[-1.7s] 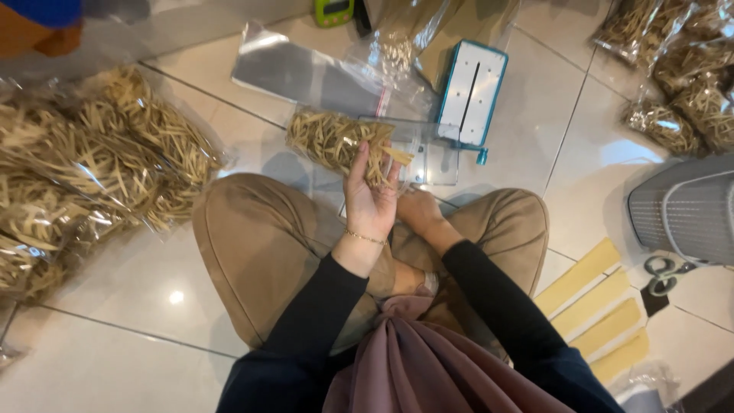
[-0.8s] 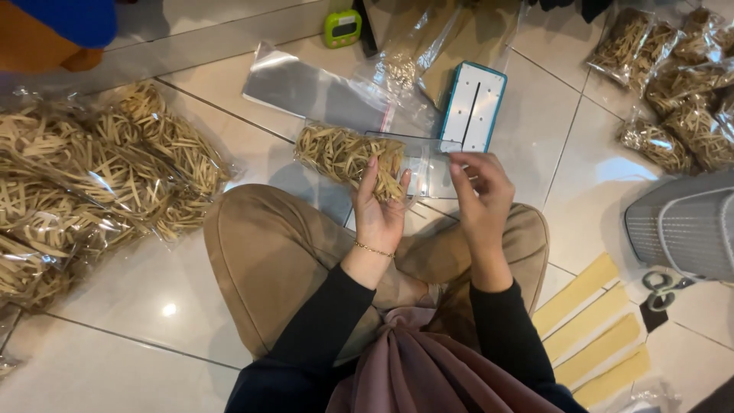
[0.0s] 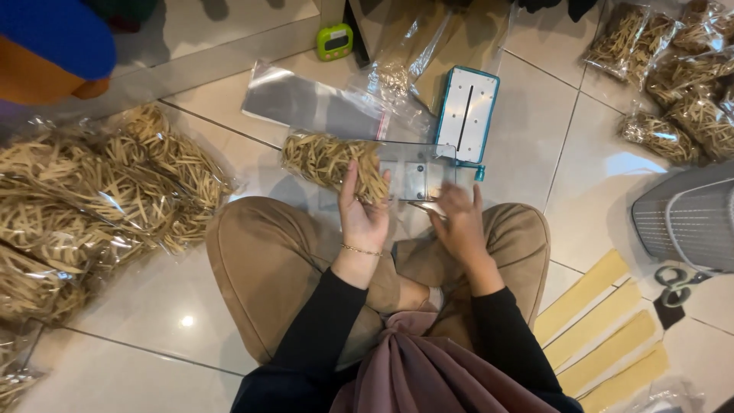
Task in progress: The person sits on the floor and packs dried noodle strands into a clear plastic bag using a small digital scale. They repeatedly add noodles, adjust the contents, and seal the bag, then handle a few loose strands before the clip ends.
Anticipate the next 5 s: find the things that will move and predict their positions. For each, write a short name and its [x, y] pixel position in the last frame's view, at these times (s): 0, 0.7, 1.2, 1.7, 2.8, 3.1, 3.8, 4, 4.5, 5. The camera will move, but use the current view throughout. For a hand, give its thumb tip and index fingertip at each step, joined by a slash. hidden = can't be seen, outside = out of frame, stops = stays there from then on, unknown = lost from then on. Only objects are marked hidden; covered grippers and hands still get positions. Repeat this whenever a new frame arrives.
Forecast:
clear bag of tan strands: [334, 162] [315, 178] [319, 178] [308, 173] [314, 171] [326, 177] [319, 179] [317, 177] [401, 206] [487, 256]
clear plastic tray: [413, 172] [413, 172] [413, 172] [413, 172] [413, 172] [413, 172] [409, 210] [413, 203] [461, 218] [461, 218]
left hand: [352, 159]/[355, 156] [330, 186]/[336, 180] [334, 188]/[339, 184] [328, 192]/[329, 187] [334, 195]/[334, 192] [338, 190]/[342, 186] [334, 180]/[337, 175] [332, 178]/[336, 173] [400, 201]/[416, 198] [496, 269]/[498, 271]
right hand: [430, 211]/[433, 201] [428, 237]/[418, 234] [446, 158]/[444, 153] [399, 163]/[406, 167] [375, 147]/[377, 146] [411, 165]/[412, 169] [453, 199]/[446, 177] [459, 198]/[456, 176] [437, 297]/[468, 221] [529, 308]/[557, 257]

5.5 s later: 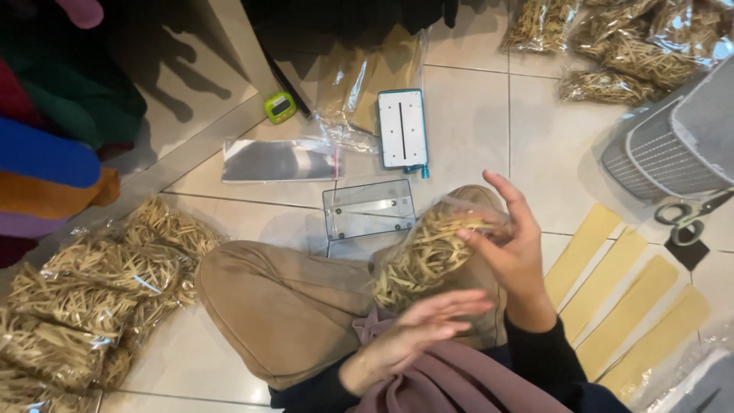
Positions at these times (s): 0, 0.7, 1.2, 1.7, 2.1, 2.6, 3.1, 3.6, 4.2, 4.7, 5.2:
clear bag of tan strands: [430, 252] [396, 250] [405, 251] [408, 253] [399, 261] [398, 265] [400, 274] [398, 280] [399, 273] [396, 280] [393, 285]
left hand: [457, 331]/[482, 294] [402, 269]/[376, 231] [418, 273]/[394, 236] [425, 277]/[398, 238] [425, 278]/[401, 239] [422, 279]/[400, 247] [428, 295]/[405, 252] [426, 282]/[412, 250] [407, 262]/[404, 246] [401, 271]/[396, 238] [374, 251]/[383, 250]
right hand: [458, 235]/[487, 176] [428, 261]/[448, 239] [428, 244]/[420, 219] [428, 247]/[418, 214] [403, 284]/[388, 256] [378, 284]/[377, 261] [401, 262]/[401, 264] [420, 277]/[422, 287] [419, 263]/[410, 264] [409, 264]/[406, 259] [402, 258]/[411, 261]

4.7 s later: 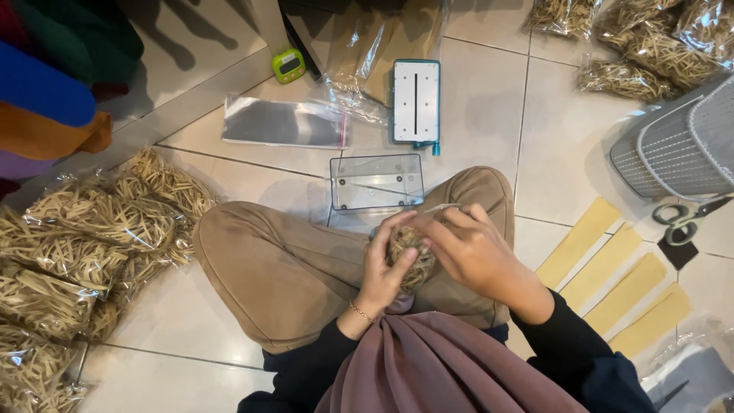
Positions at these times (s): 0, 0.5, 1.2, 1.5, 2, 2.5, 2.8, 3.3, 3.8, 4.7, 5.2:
clear bag of tan strands: [409, 255] [404, 260] [408, 266] [413, 268] [418, 270] [406, 258] [402, 253] [401, 257] [405, 254] [409, 253] [397, 270]
thin adhesive backing strip: hidden hidden hidden hidden hidden [459, 203] [593, 179] outside hidden hidden hidden
left hand: [417, 246]/[412, 212] [387, 224]/[397, 224] [396, 226]/[396, 211] [403, 243]/[402, 229] [411, 241]/[415, 228] [381, 227]/[384, 211] [376, 227]/[373, 209] [368, 230]/[366, 221] [374, 229]/[371, 220] [379, 230]/[376, 225] [385, 232]/[386, 219]
right hand: [425, 240]/[421, 234] [416, 234]/[425, 237] [403, 235]/[405, 230] [403, 230]/[401, 227] [415, 222]/[415, 227] [511, 176]/[506, 181] [593, 155]/[593, 158] outside outside outside/[730, 179] [397, 261]/[385, 245]

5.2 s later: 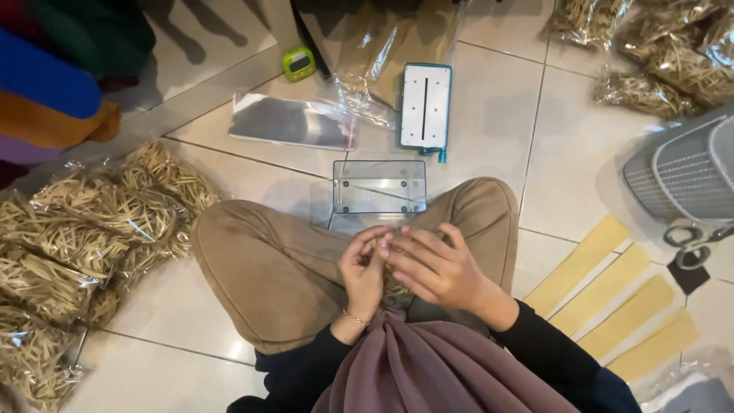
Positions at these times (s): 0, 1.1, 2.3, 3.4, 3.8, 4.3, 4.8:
clear bag of tan strands: [395, 279] [396, 270] [409, 266] stops
left hand: [385, 238]/[387, 226] [387, 240]/[387, 220] [402, 242]/[401, 239] [390, 233]/[395, 236] [386, 232]/[395, 228] [375, 229]/[386, 228] [375, 235]/[382, 247]
right hand: [394, 270]/[383, 253] [409, 255]/[405, 247] [429, 235]/[464, 204] [435, 228]/[438, 224] [428, 230]/[429, 223] [431, 234]/[435, 218] [440, 238]/[436, 244]

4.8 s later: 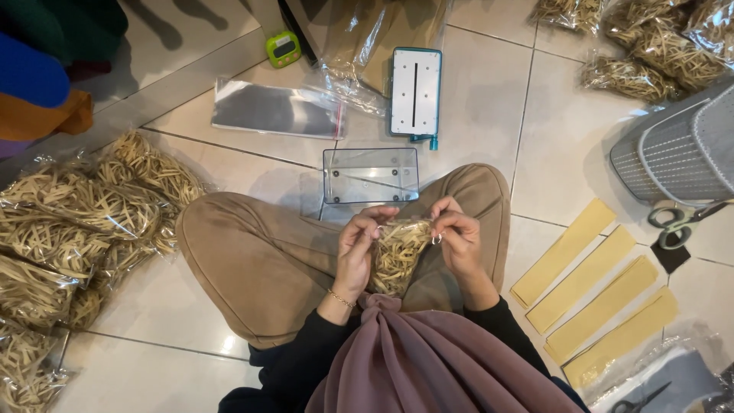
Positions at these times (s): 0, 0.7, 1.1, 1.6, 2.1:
left hand: [370, 225]/[377, 237] [385, 227]/[376, 231] [396, 229]/[377, 225] [384, 223]/[380, 230] [378, 224]/[350, 208]
right hand: [435, 226]/[431, 233] [437, 225]/[433, 235] [443, 222]/[435, 232] [431, 229]/[430, 229] [431, 225]/[429, 215]

